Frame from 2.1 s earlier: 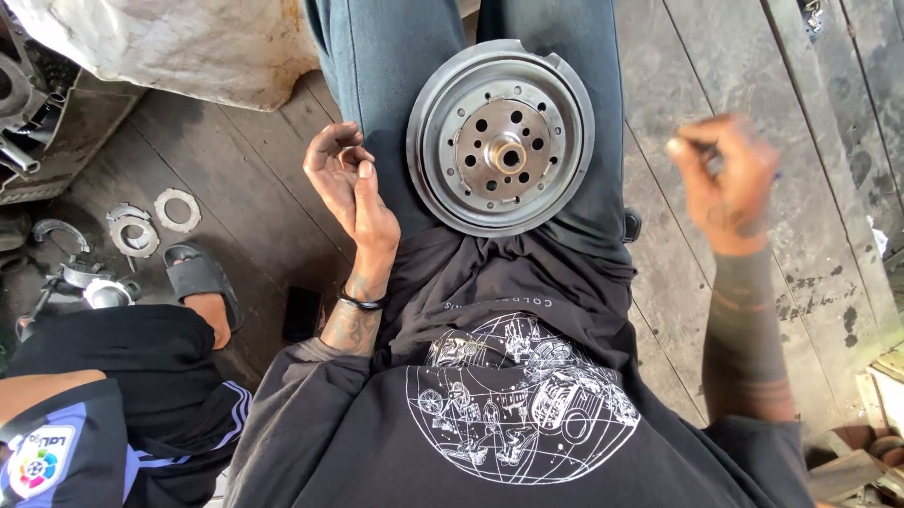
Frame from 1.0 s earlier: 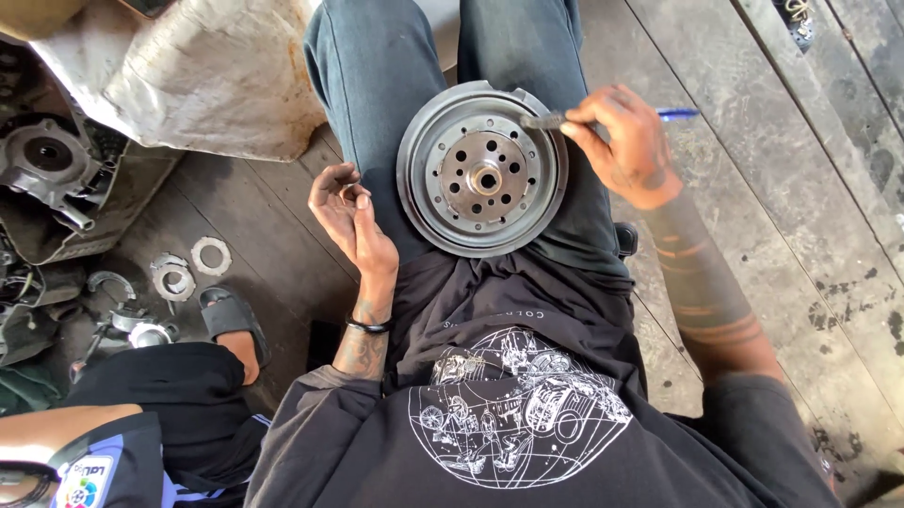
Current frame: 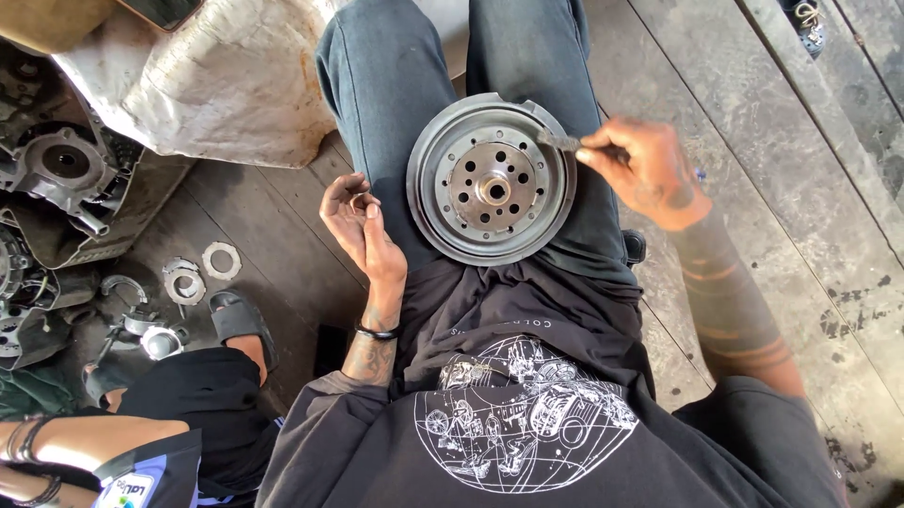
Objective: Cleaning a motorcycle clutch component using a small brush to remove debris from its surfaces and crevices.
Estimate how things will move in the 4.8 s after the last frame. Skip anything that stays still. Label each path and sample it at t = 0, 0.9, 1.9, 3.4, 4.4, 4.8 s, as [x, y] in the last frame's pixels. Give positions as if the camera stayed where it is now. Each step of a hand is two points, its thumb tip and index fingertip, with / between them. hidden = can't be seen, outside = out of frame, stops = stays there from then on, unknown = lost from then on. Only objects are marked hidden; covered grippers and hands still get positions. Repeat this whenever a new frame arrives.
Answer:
small blue-handled brush: [616, 154] [551, 271] [506, 236] [612, 179] [528, 270] [533, 251]
left hand: [372, 204]/[346, 179] [369, 206]/[345, 180] [360, 208]/[339, 184] [400, 230]/[387, 207] [464, 255]/[481, 244] [468, 251]/[475, 240]
right hand: [586, 155]/[586, 149] [526, 257]/[527, 252] [447, 237]/[448, 236] [624, 180]/[617, 179] [552, 282]/[536, 272] [537, 254]/[549, 241]

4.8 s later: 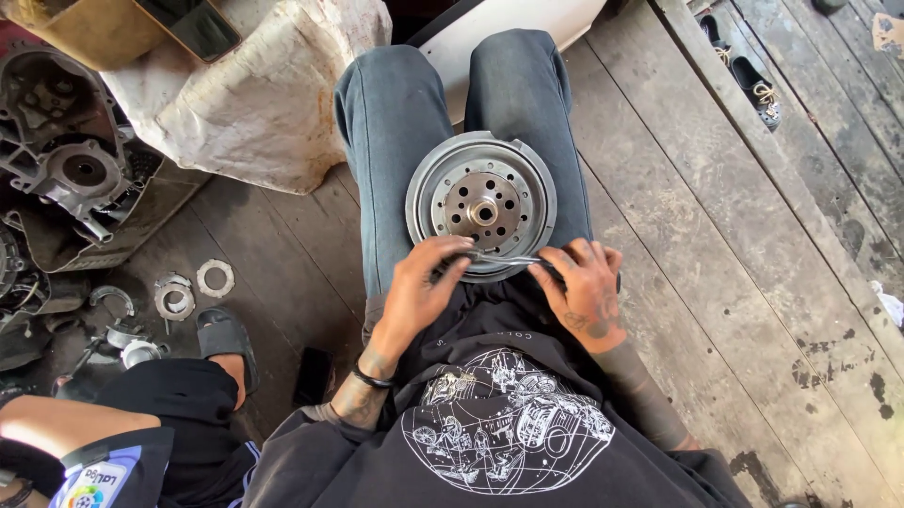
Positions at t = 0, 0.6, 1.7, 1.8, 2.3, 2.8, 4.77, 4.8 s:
small blue-handled brush: [525, 261] [586, 222] [577, 226] [554, 255] [595, 219] [592, 222] [519, 240] [522, 236]
perforated metal clutch hub plate: [482, 209] [482, 209] [482, 209] [482, 209] [487, 208] [462, 209] [393, 195] [394, 195]
left hand: [466, 255]/[473, 245] [450, 232]/[451, 217] [440, 225]/[434, 204] [440, 225]/[435, 204] [501, 225]/[489, 189] [444, 212]/[447, 192] [351, 182]/[379, 168] [352, 181]/[379, 168]
right hand: [529, 266]/[541, 256] [593, 234]/[599, 231] [572, 235]/[582, 233] [556, 247]/[566, 242] [603, 222]/[610, 222] [598, 222]/[599, 222] [541, 254]/[530, 245] [547, 246]/[540, 238]

